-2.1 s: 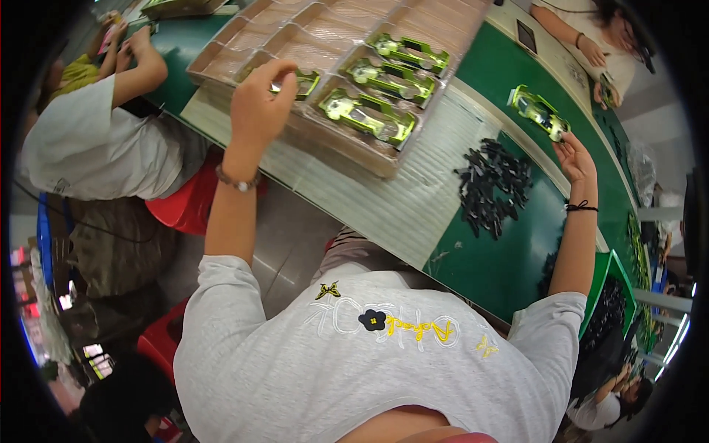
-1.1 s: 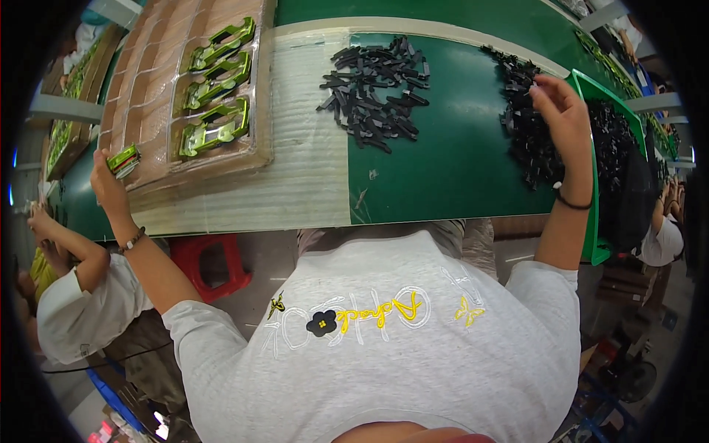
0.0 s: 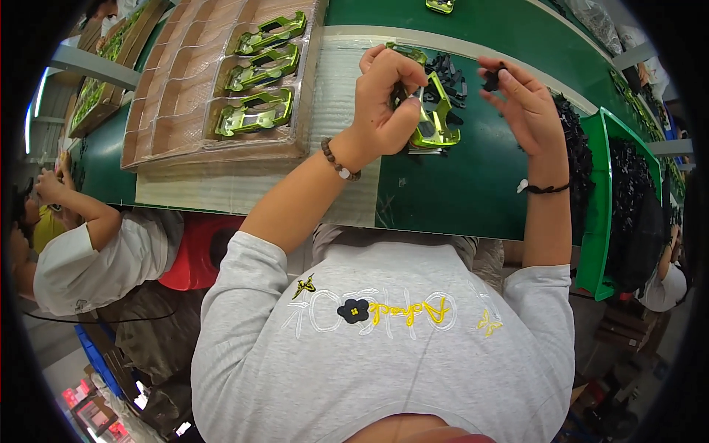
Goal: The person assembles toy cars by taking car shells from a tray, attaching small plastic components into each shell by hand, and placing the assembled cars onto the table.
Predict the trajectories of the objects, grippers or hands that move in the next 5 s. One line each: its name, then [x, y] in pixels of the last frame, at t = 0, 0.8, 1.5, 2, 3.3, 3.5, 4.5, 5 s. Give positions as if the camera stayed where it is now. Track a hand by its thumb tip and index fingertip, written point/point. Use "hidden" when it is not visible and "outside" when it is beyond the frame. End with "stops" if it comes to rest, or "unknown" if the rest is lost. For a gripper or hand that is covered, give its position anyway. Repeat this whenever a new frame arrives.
green toy car shell: [424, 100] [417, 103] [418, 98] [415, 103] [426, 101] [429, 103] [433, 108] [402, 82]
small black plastic part: [492, 78] [425, 100] [411, 84] hidden hidden hidden hidden hidden
left hand: [412, 102]/[418, 86] [370, 36]/[430, 63] [371, 46]/[429, 64] [413, 62]/[419, 63] [419, 75]/[419, 57] [422, 78]/[421, 62] [426, 82]/[425, 65] [394, 53]/[397, 39]
right hand: [504, 71]/[488, 60] [426, 119]/[424, 92] [436, 108]/[417, 89] [428, 111]/[418, 92] [433, 77]/[437, 59] [437, 76]/[441, 60] [436, 78]/[447, 69] [468, 71]/[460, 53]

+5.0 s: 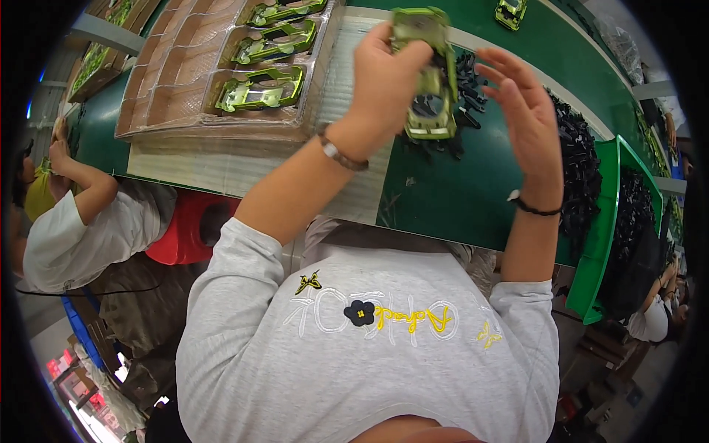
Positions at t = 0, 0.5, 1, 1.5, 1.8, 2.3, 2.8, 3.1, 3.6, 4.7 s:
green toy car shell: [427, 75] [407, 60] [441, 93] [449, 106] [452, 107] outside outside outside stops
green toy car shell: [260, 90] [260, 90] [260, 90] [260, 90] [260, 90] [260, 90] [246, 104] [251, 60] [184, 101] [379, 34]
thin black plastic strip: hidden [488, 90] [496, 52] [457, 44] [466, 51] hidden hidden hidden hidden hidden
left hand: [423, 43]/[427, 29] [380, 21]/[422, 26] [416, 31]/[465, 57] [435, 39]/[474, 68] [442, 39]/[483, 75] [283, 50]/[272, 40] [277, 126]/[240, 107] [288, 75]/[242, 69] [176, 97]/[174, 89] [352, 3]/[385, 10]
right hand: [499, 76]/[492, 56] [493, 89]/[499, 82] [509, 62]/[502, 49] [468, 53]/[469, 43] [486, 46]/[486, 29] [510, 10]/[509, 8] outside/[479, 0] [420, 88]/[414, 55] [457, 124]/[455, 112] [547, 118]/[547, 102]

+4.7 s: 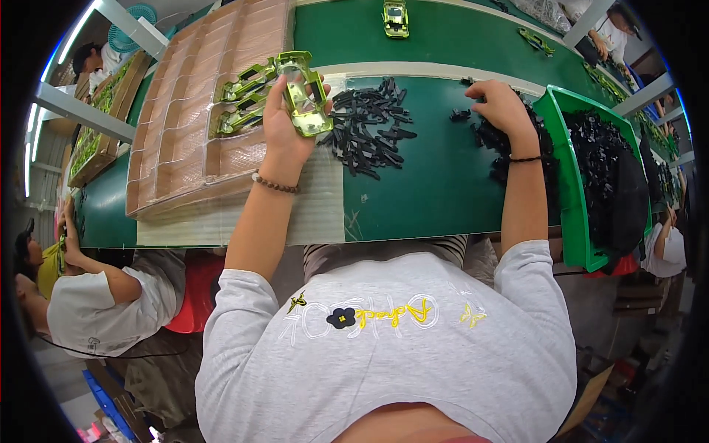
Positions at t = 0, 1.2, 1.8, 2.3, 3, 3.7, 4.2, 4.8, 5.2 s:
green toy car shell: [304, 94] [381, 119] [374, 130] [374, 131] [378, 117] [377, 118] [384, 136] stops
small black plastic part: [469, 83] [379, 117] [375, 119] [371, 120] [379, 109] [382, 111] hidden hidden hidden
left hand: [280, 76]/[307, 73] [319, 84]/[392, 116] [342, 85]/[394, 117] [339, 86]/[394, 114] [374, 111]/[376, 104] [368, 110]/[365, 106] [381, 119]/[368, 107] [381, 119]/[367, 97] [382, 123]/[372, 102]
right hand: [477, 105]/[472, 91] [409, 128]/[390, 123] [389, 145]/[377, 131] [394, 134]/[377, 124] [398, 123]/[389, 116] [393, 117]/[388, 100] [389, 115]/[381, 102] [389, 112]/[383, 97] [389, 115]/[381, 104]

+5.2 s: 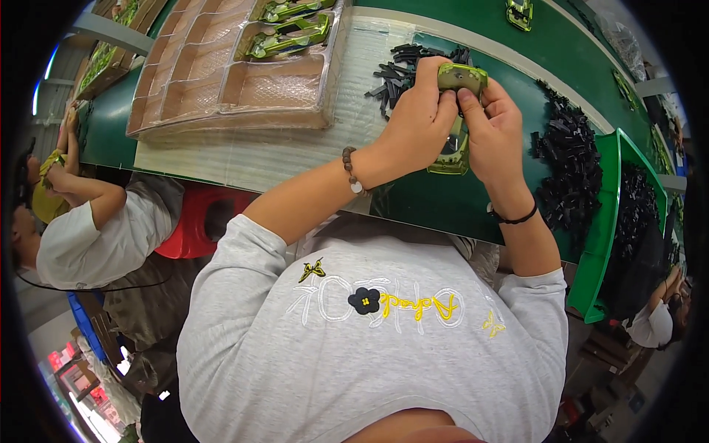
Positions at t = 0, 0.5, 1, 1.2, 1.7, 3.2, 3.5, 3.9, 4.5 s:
green toy car shell: [455, 117] [458, 115] [474, 119] [478, 115] [365, 45] [362, 69] [335, 64] [479, 2] [523, 3]
green toy car shell: [287, 38] [287, 38] [287, 38] [287, 38] [287, 38] [287, 38] [287, 38] [272, 38] [266, 31]
thin black plastic strip: hidden hidden hidden hidden [422, 142] [446, 31] [448, 35] hidden hidden
left hand: [452, 94]/[447, 66] [454, 94]/[453, 67] [448, 93]/[453, 65] [461, 88]/[457, 57] [355, 2]/[400, 5] [420, 40]/[452, 61] [428, 40]/[454, 67] [332, 29]/[323, 33] [263, 35]/[241, 12]
right hand: [463, 88]/[455, 71] [466, 90]/[460, 72] [461, 88]/[455, 73] [473, 82]/[466, 66] [430, 143]/[432, 120] [462, 38]/[455, 28] [468, 37]/[460, 20] [524, 19]/[518, 15] [547, 68]/[552, 69]

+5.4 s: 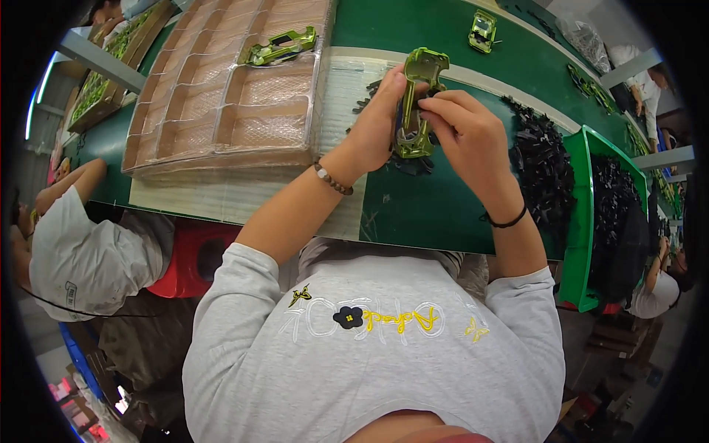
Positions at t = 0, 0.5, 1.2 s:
green toy car shell: [418, 103] [423, 113] [414, 122]
left hand: [388, 70]/[427, 78] [412, 89]/[427, 85] [408, 97]/[405, 83]

